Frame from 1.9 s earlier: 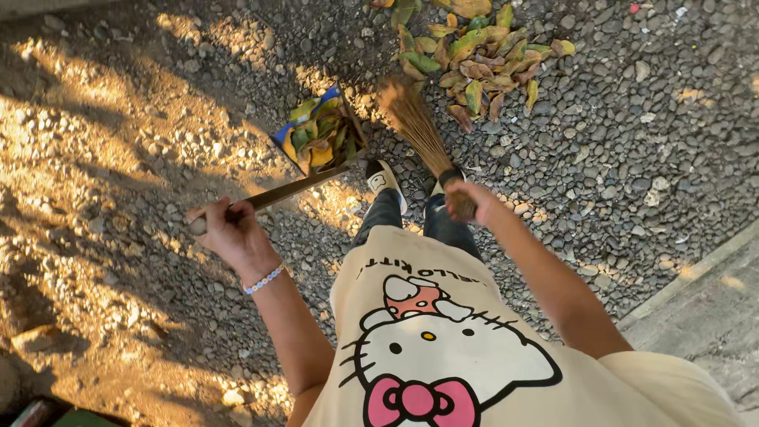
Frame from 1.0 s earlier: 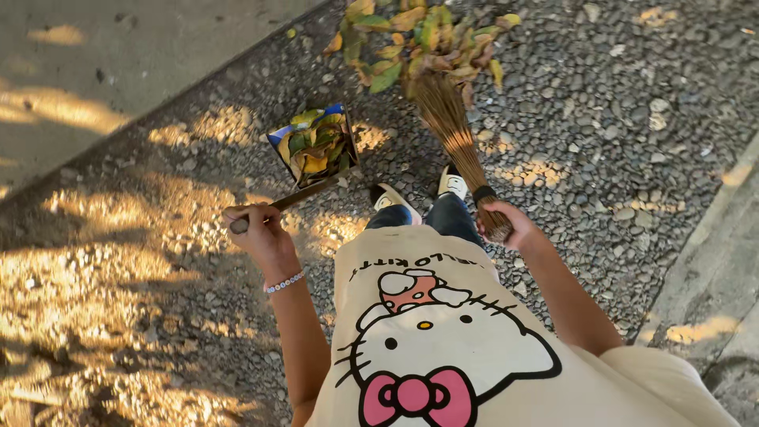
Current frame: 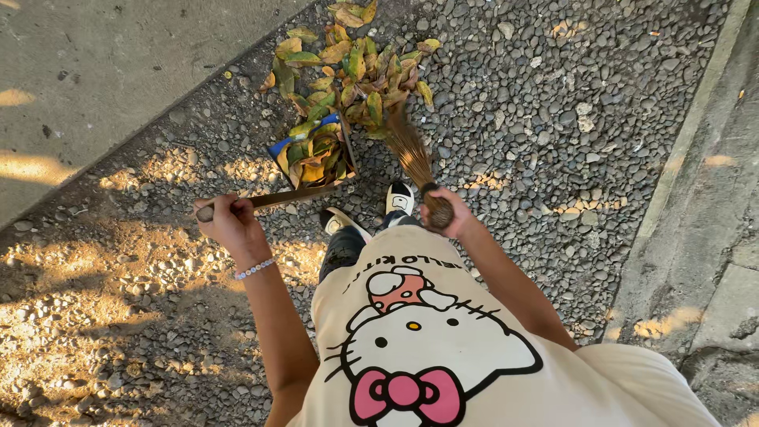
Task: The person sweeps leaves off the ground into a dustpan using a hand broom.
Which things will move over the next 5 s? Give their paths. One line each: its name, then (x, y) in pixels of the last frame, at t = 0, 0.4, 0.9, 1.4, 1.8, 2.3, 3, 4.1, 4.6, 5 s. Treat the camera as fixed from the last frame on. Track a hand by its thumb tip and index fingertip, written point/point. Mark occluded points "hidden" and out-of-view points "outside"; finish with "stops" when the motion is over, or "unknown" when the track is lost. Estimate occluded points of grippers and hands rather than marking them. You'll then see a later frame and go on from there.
brown stick hand broom: (415, 160) (437, 149) (454, 141) (408, 143) (408, 162) (418, 120) (423, 163) (357, 186) (371, 176) (392, 141)
blue dustpan with long wooden handle: (314, 155) (326, 152) (318, 161) (303, 185) (321, 191) (359, 189) (301, 210) (246, 240) (295, 211) (307, 215)
pile of yellow and green leaves: (352, 71) (361, 68) (340, 79) (326, 90) (344, 83) (353, 71) (330, 87) (339, 94) (351, 85) (351, 80)
left hand: (229, 195)/(219, 207) (248, 186)/(235, 200) (237, 193)/(223, 206) (244, 207)/(232, 222) (278, 216)/(262, 226) (315, 243)/(307, 258) (285, 324)/(277, 340) (197, 347)/(189, 369) (236, 354)/(218, 373) (259, 345)/(249, 364)
right hand: (433, 193)/(427, 199) (445, 183)/(443, 188) (454, 174)/(446, 180) (436, 202)/(437, 202) (456, 208)/(456, 214) (470, 154)/(472, 159) (475, 190)/(474, 198) (386, 212)/(387, 218) (394, 209)/(402, 214) (419, 173)/(421, 177)

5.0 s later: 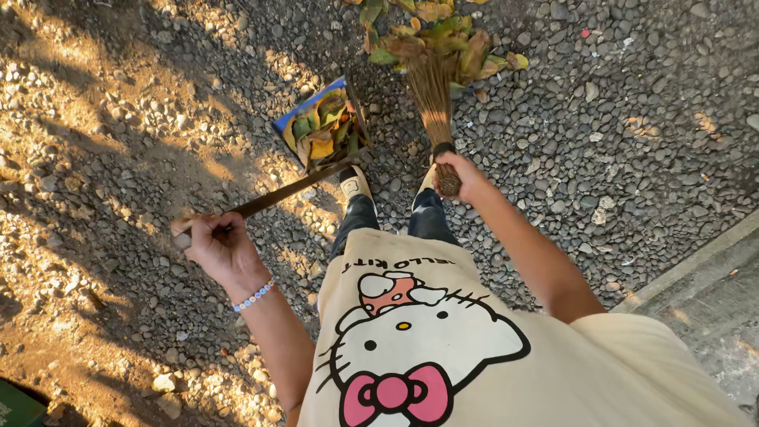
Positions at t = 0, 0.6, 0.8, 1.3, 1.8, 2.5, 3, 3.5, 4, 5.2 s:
brown stick hand broom: (436, 116) (467, 126) (478, 123) (473, 149) (511, 127) (472, 55) (475, 71) (354, 53) (330, 60) (406, 152)
blue dustpan with long wooden handle: (323, 127) (332, 140) (337, 133) (311, 85) (314, 23) outside outside outside outside outside
pile of yellow and green leaves: (433, 38) (430, 37) (429, 30) (424, 18) (424, 18) outside outside outside outside outside
left hand: (207, 216)/(188, 226) (226, 199)/(204, 208) (237, 175)/(217, 186) (234, 86)/(216, 91) (258, 21)/(245, 11) outside outside outside outside outside
right hand: (441, 160)/(440, 165) (486, 169)/(486, 174) (496, 173)/(497, 178) (478, 215)/(475, 216) (490, 194)/(485, 203) (463, 110)/(470, 120) (457, 130)/(458, 141) (318, 96)/(325, 104) (304, 153)/(312, 160) (378, 199)/(377, 207)

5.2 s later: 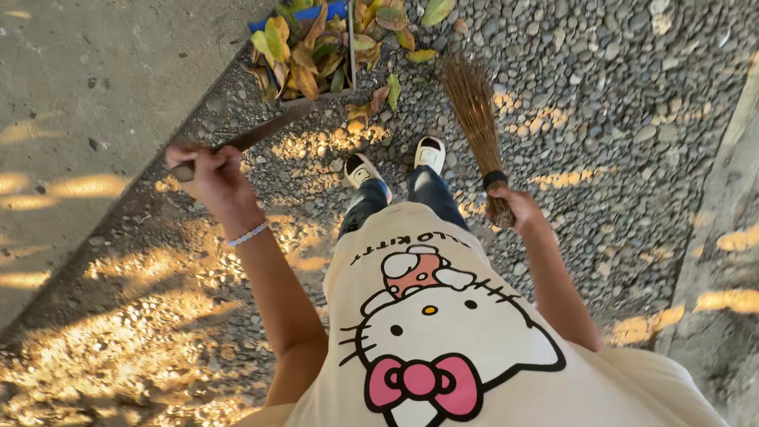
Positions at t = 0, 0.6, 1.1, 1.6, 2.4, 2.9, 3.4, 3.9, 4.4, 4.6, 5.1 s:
brown stick hand broom: (480, 133) (468, 110) (399, 118) (336, 159) (325, 161) (386, 144) (360, 139) (234, 156) (228, 105) (197, 101) (230, 75)
blue dustpan with long wooden handle: (308, 53) (304, 91) (191, 147) (36, 166) (66, 149) (131, 157) (155, 167) (71, 178) outside outside outside
pile of yellow and green leaves: (385, 30) (385, 30) (331, 23) (255, 51) (268, 42) (311, 47) (305, 48) (269, 32) (235, 25) (228, 19) outside
left hand: (218, 152)/(192, 154) (202, 255)/(161, 271) (126, 302)/(97, 326) outside outside outside (11, 357)/(16, 376) outside outside outside outside
right hand: (492, 191)/(491, 196) (494, 155)/(497, 160) (417, 142)/(411, 152) (378, 199)/(372, 204) (366, 187)/(366, 195) (423, 187)/(421, 191) (392, 180)/(397, 187) (266, 182)/(278, 184) (246, 141)/(254, 146) (220, 144)/(229, 147) (238, 124)/(243, 130)

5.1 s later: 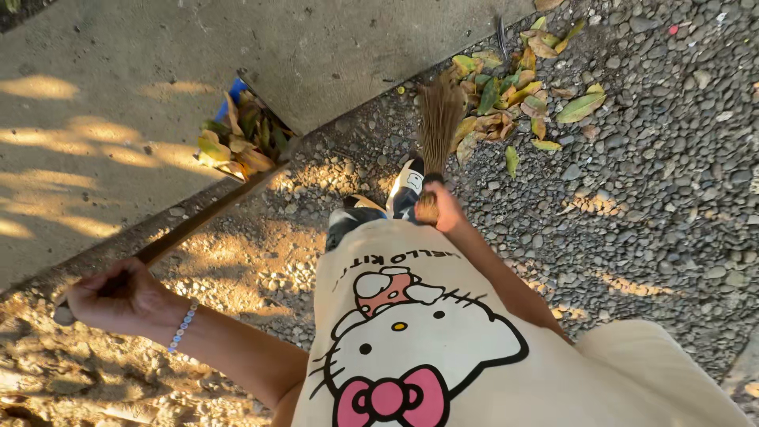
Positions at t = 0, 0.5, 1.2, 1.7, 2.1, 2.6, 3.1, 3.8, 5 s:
brown stick hand broom: (436, 145) (464, 145) (457, 138) (473, 173) (480, 198) (456, 90) (489, 156) (547, 224) (633, 176)
blue dustpan with long wooden handle: (245, 133) (280, 104) (278, 26) (384, 65) (414, 118) (390, 104) (378, 76) (494, 65) (554, 102)
pile of yellow and green leaves: (508, 93) (516, 87) (497, 83) (524, 98) (534, 110) (526, 96) (542, 82) (595, 106) (600, 79)
left hand: (82, 277)/(89, 297) (92, 217)/(93, 236) (127, 65)/(91, 59) (206, 70)/(165, 46) (249, 115)/(217, 99) (253, 121)/(227, 119) (254, 52)/(231, 44) (331, 28)/(305, 7) (464, 75)/(455, 60)
right hand: (428, 187)/(425, 191) (466, 189)/(464, 196) (434, 197)/(431, 195) (458, 241)/(456, 243) (476, 248)/(473, 251) (451, 130)/(446, 137) (458, 220)/(454, 221) (532, 285)/(522, 285) (618, 241)/(603, 243)

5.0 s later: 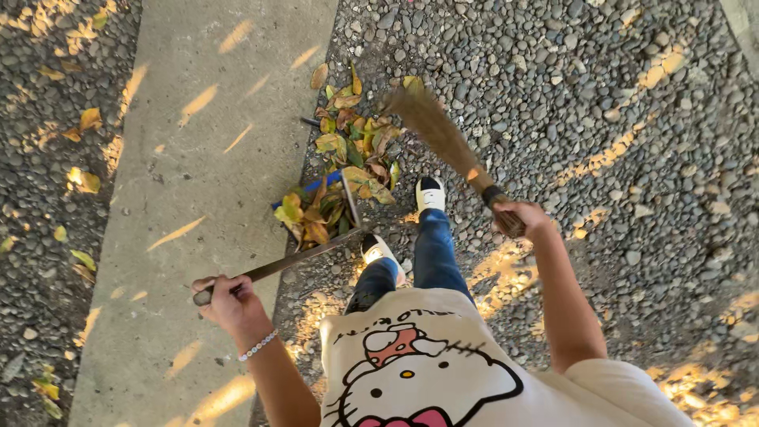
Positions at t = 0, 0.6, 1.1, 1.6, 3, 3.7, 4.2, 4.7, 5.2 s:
brown stick hand broom: (457, 152) (493, 95) (472, 107) (460, 75) (508, 58) (466, 89) (448, 74) (424, 97) (389, 25)
blue dustpan with long wooden handle: (319, 211) (336, 153) (360, 137) (351, 157) (360, 150) (345, 163) (343, 158) (344, 179) (323, 189)
pile of yellow and green leaves: (356, 136) (376, 110) (369, 91) (365, 104) (367, 99) (362, 107) (357, 103) (356, 119) (344, 120)
left hand: (235, 277)/(214, 285) (251, 277)/(226, 289) (272, 260)/(244, 271) (280, 268)/(261, 283) (290, 261)/(272, 275) (284, 276)/(260, 290) (288, 287)/(262, 302) (292, 290)/(276, 304) (294, 307)/(281, 323)
right hand: (496, 206)/(497, 209) (557, 146)/(554, 153) (549, 120)/(552, 112) (496, 118)/(509, 101) (589, 95)/(596, 74) (533, 124)/(537, 109) (543, 88)/(539, 69) (477, 115)/(484, 100) (435, 59)/(450, 35)

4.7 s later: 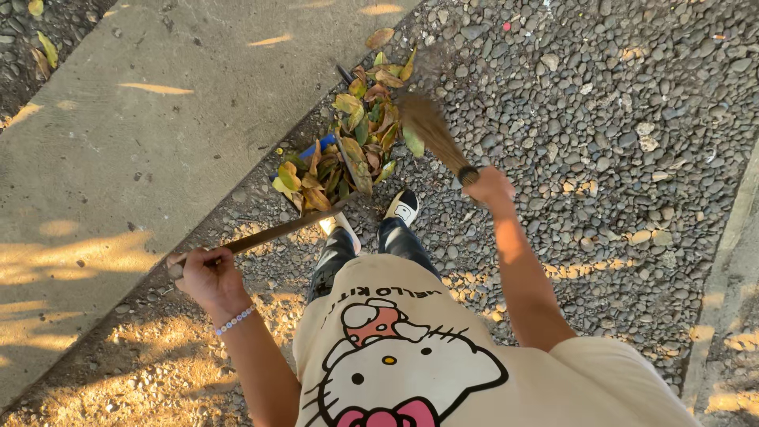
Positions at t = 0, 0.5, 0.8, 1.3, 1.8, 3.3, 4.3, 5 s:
brown stick hand broom: (440, 142) (453, 59) (399, 103) (404, 16) (407, 115) (379, 201) (357, 200) (325, 241)
blue dustpan with long wooden handle: (318, 177) (294, 173) (286, 167) (273, 168) (263, 170) (298, 216) (292, 219) (282, 209)
pile of yellow and green leaves: (371, 119) (360, 111) (353, 124) (343, 125) (328, 121) (325, 151) (328, 144) (316, 154)
left hand: (207, 247)/(183, 253) (200, 263)/(179, 271) (192, 263)/(168, 276) (190, 267)/(172, 280) (180, 258)/(163, 267) (253, 213)/(244, 212) (289, 175)/(282, 172) (238, 233)/(224, 237)
right hand: (470, 190)/(485, 181) (470, 118)/(496, 106) (461, 138)/(472, 126) (437, 63)/(459, 37) (474, 165)/(483, 150) (389, 265)/(403, 264) (363, 268)/(379, 266) (358, 320)/(368, 314)

